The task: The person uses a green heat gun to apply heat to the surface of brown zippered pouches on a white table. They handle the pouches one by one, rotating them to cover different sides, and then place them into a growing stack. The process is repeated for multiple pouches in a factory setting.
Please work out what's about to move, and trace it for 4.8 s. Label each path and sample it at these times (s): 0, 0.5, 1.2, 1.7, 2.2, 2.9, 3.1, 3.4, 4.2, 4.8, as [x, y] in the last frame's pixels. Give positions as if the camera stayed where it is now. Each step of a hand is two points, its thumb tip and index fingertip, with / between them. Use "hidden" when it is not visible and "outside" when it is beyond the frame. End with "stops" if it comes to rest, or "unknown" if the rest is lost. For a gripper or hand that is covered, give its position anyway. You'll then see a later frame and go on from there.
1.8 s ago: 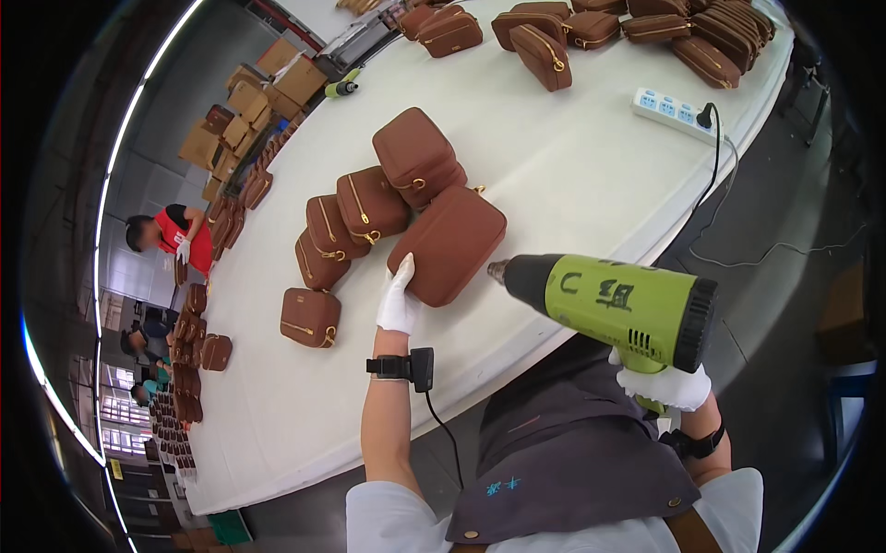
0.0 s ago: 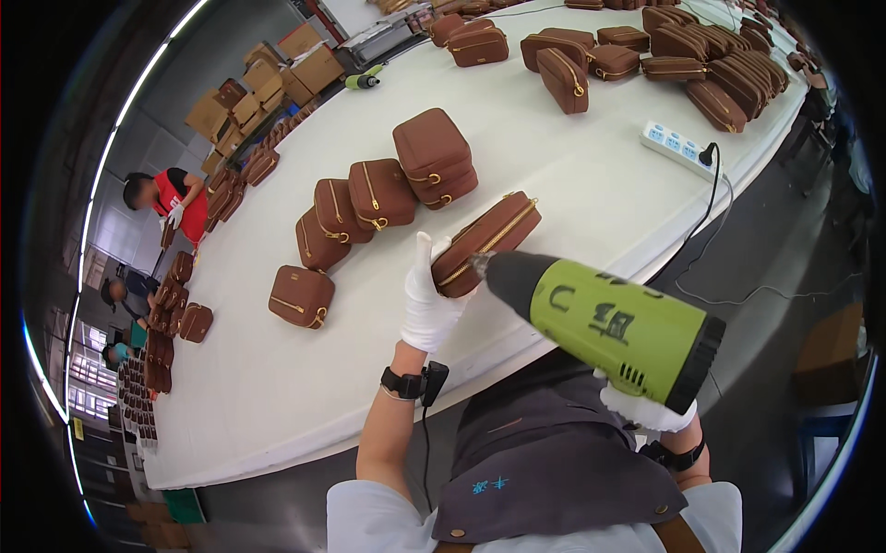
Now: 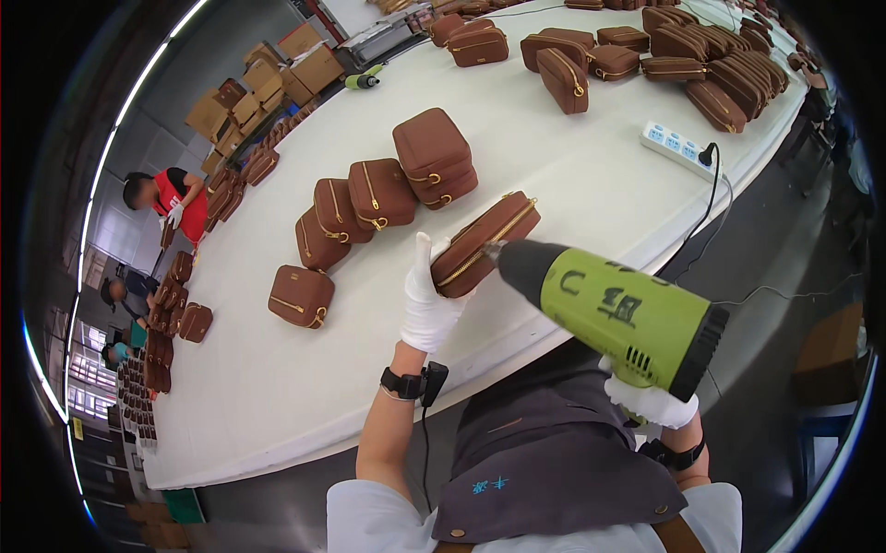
green heat gun: [616, 312] [616, 349] [621, 345] [627, 334] [647, 266] [637, 297] [638, 304] [634, 288] [624, 232] [688, 164]
brown zippered pouch: [482, 242] [487, 228] [499, 240] [491, 263] [470, 276] [446, 267] [435, 271] [448, 265] [401, 259] [401, 259]
left hand: [472, 285]/[417, 232] [484, 253]/[427, 212] [492, 277]/[443, 233] [473, 303]/[432, 267] [449, 321]/[401, 276] [405, 283]/[405, 266] [397, 289]/[412, 284] [403, 283]/[412, 274] [473, 292]/[469, 280] [587, 79]/[544, 55]
right hand: [613, 392]/[615, 357] [615, 407]/[616, 376] [626, 407]/[630, 379] [634, 395]/[638, 355] [646, 351]/[646, 306] [626, 378]/[626, 342] [634, 381]/[637, 336] [625, 374]/[629, 328] [658, 282]/[628, 266] [677, 219]/[674, 190]

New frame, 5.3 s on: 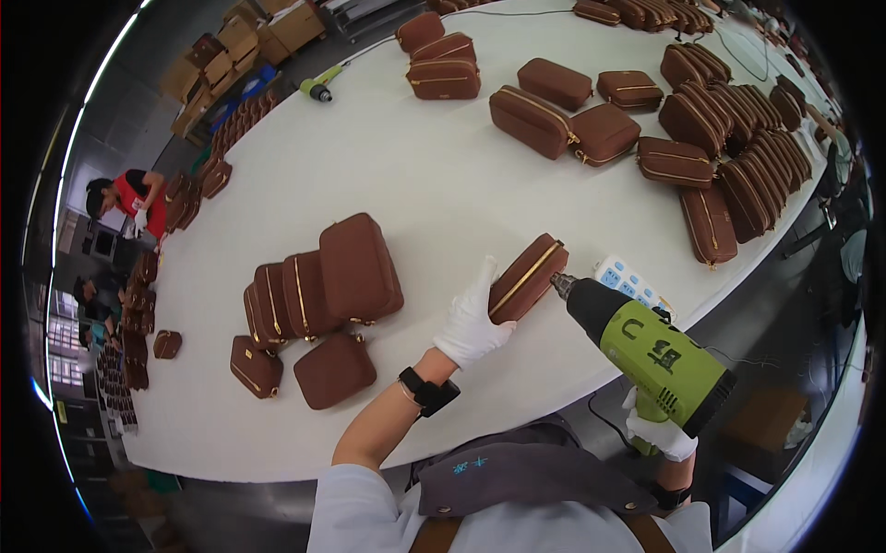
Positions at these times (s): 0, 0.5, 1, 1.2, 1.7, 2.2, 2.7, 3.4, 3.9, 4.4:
green heat gun: [651, 353] [656, 386] [608, 442] [638, 410] [627, 358] [609, 318] [611, 325] [630, 323] [621, 337] [618, 332]
brown zippered pouch: [527, 278] [519, 313] [488, 312] [487, 316] [464, 338] [475, 319] [470, 329] [479, 344] [468, 349] [459, 351]
left hand: [512, 319]/[487, 255] [508, 357]/[472, 318] [486, 346]/[455, 313] [481, 352]/[450, 319] [451, 392]/[410, 344] [480, 349]/[451, 291] [472, 363]/[438, 307] [490, 333]/[496, 320] [476, 322]/[477, 301] [422, 339]/[418, 323]
right hand: [629, 429]/[635, 392] [647, 454]/[651, 424] [617, 480]/[639, 434] [608, 490]/[630, 446] [618, 436]/[624, 399] [624, 386]/[623, 360] [634, 392]/[628, 359] [644, 385]/[640, 360] [638, 402]/[632, 373] [642, 394]/[635, 370]

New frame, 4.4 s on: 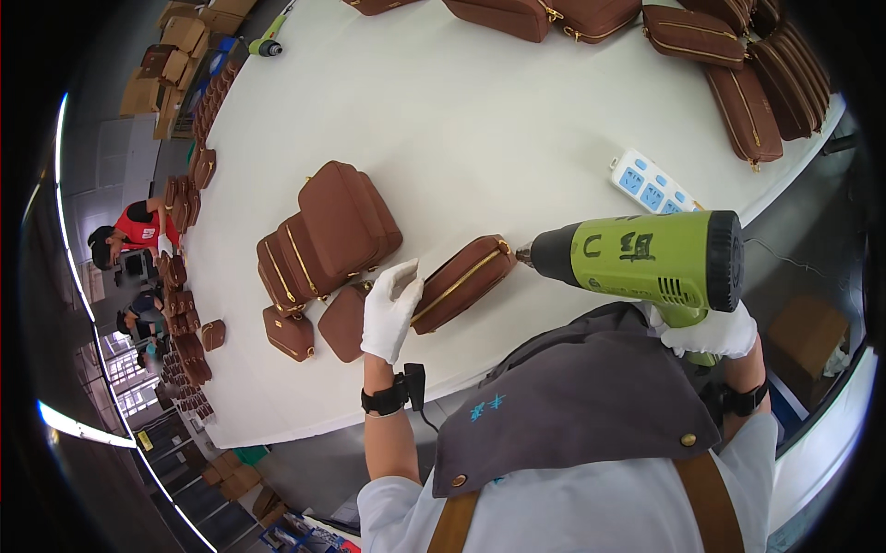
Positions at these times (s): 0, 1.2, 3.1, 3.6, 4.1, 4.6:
green heat gun: [640, 259] [640, 254] [523, 300] [522, 287] [561, 292] [557, 305]
brown zippered pouch: [464, 283] [469, 273] [469, 243] stops
left hand: [420, 279]/[416, 261] [454, 316]/[411, 273] [422, 287]/[425, 275] [434, 279]/[425, 268] [471, 293]/[419, 264] [473, 300]/[417, 265]
right hand: [667, 341]/[660, 309] [653, 358]/[659, 295] [566, 369]/[552, 323] [565, 363]/[547, 310] [600, 367]/[588, 322] [597, 362]/[583, 327]

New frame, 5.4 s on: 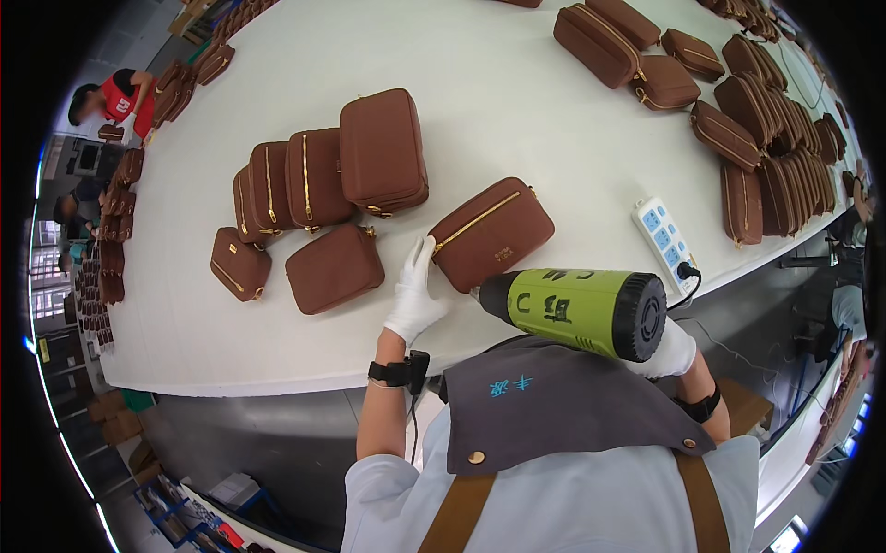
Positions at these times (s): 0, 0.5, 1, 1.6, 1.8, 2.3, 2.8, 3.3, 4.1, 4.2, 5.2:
green heat gun: [574, 310] [643, 292] [656, 270] [662, 266] [659, 259] [625, 203] [629, 199] [634, 188] [626, 197] [621, 195] [635, 191]
brown zippered pouch: [491, 234] [496, 230] [495, 237] [499, 241] [496, 239] [496, 241] [496, 241] [504, 240] [509, 244] [509, 244] [522, 244]
left hand: [452, 296]/[430, 236] [485, 262]/[460, 221] [541, 231]/[527, 185] [530, 196]/[518, 179] [487, 175]/[482, 169] [505, 187]/[498, 184] [483, 167]/[487, 177] [505, 179]/[493, 189] [475, 177]/[482, 179] [473, 175]/[479, 179] [518, 187]/[516, 188]
right hand: [617, 363]/[609, 327] [649, 360]/[650, 325] [657, 341]/[662, 302] [661, 340]/[667, 293] [660, 333]/[666, 281] [628, 279]/[628, 236] [634, 275]/[629, 234] [639, 267]/[635, 222] [637, 276]/[630, 233] [631, 275]/[626, 236] [644, 272]/[638, 230]

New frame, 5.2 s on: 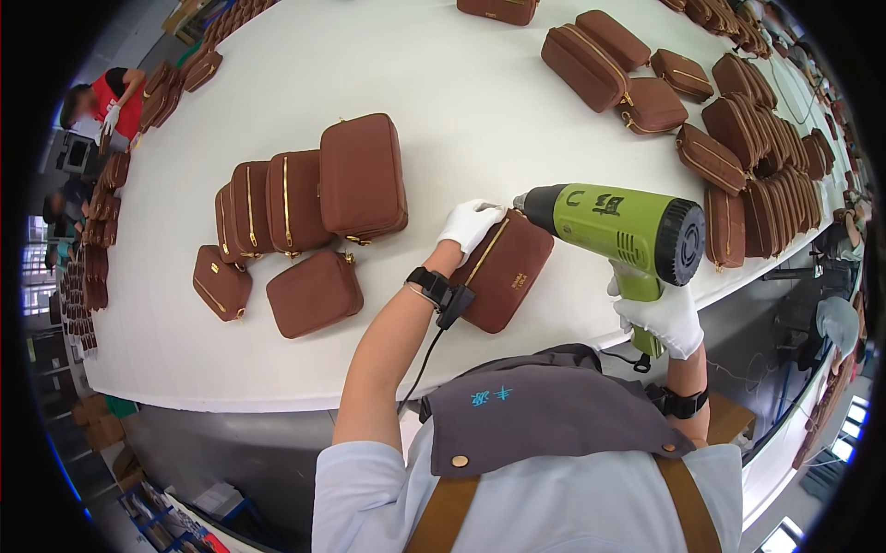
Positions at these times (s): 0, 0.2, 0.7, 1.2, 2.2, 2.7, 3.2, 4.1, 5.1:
green heat gun: [616, 225] [624, 228] [644, 241] [704, 287] [558, 332] [606, 273] [660, 264] [616, 347] [672, 337]
brown zippered pouch: [501, 270] [497, 273] [515, 292] [501, 247] [491, 263] [488, 271] [496, 271] [482, 266] [489, 246]
left hand: [499, 213]/[497, 212] [480, 218]/[489, 207] [538, 267]/[516, 231] [453, 263]/[480, 237] [456, 303]/[441, 273] [472, 270]/[447, 237] [510, 254]/[497, 209] [459, 272]/[419, 236] [436, 238]/[453, 257]
right hand: [621, 306]/[617, 263] [625, 309]/[624, 264] [639, 322]/[639, 280] [691, 366]/[705, 322] [600, 383]/[590, 333] [622, 348]/[618, 303] [651, 340]/[656, 294] [607, 398]/[613, 366] [631, 389]/[645, 350]

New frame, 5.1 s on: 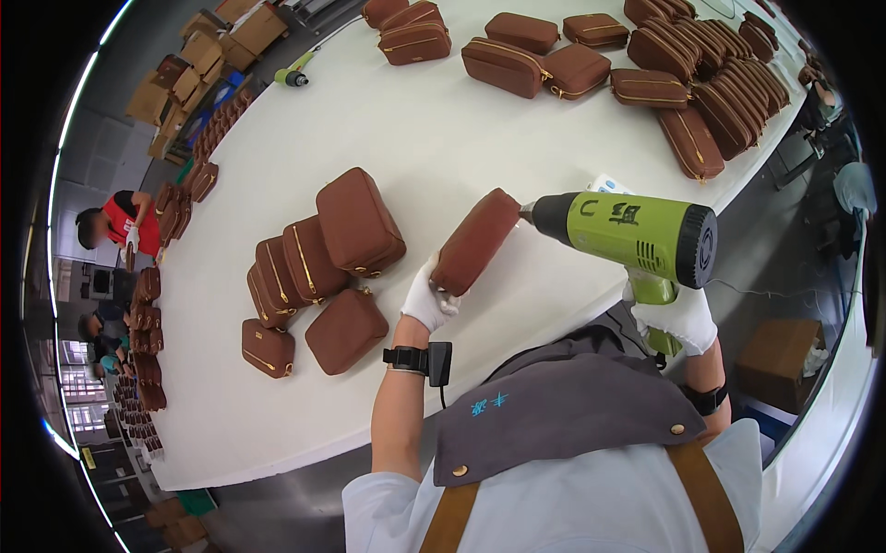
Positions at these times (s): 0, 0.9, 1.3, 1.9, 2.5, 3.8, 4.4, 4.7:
green heat gun: [627, 232] [590, 242] [541, 232] [503, 171] stops
brown zippered pouch: [475, 242] [447, 291] [430, 279] [430, 279] [430, 279] [430, 279] [430, 279] hidden
stack of brown pouches: [360, 220] [360, 220] [360, 220] [360, 220] [360, 220] [360, 197] [358, 193] [349, 215]
brown zippered pouch: [312, 259] [312, 259] [312, 259] [312, 259] [312, 259] [323, 253] [274, 244] [333, 184]
left hand: [434, 253]/[455, 266] [446, 319]/[410, 297] [468, 312]/[417, 282] [523, 177]/[497, 162] [471, 245]/[420, 219] [332, 253]/[301, 255] [258, 241]/[270, 232] [336, 174]/[308, 176]
right hand: [636, 313]/[635, 271] [647, 297]/[615, 271] [595, 256]/[553, 263] [527, 191]/[513, 213] [563, 181]/[560, 183] [387, 177]/[409, 167] [383, 176]/[404, 169] [400, 141]/[402, 150]

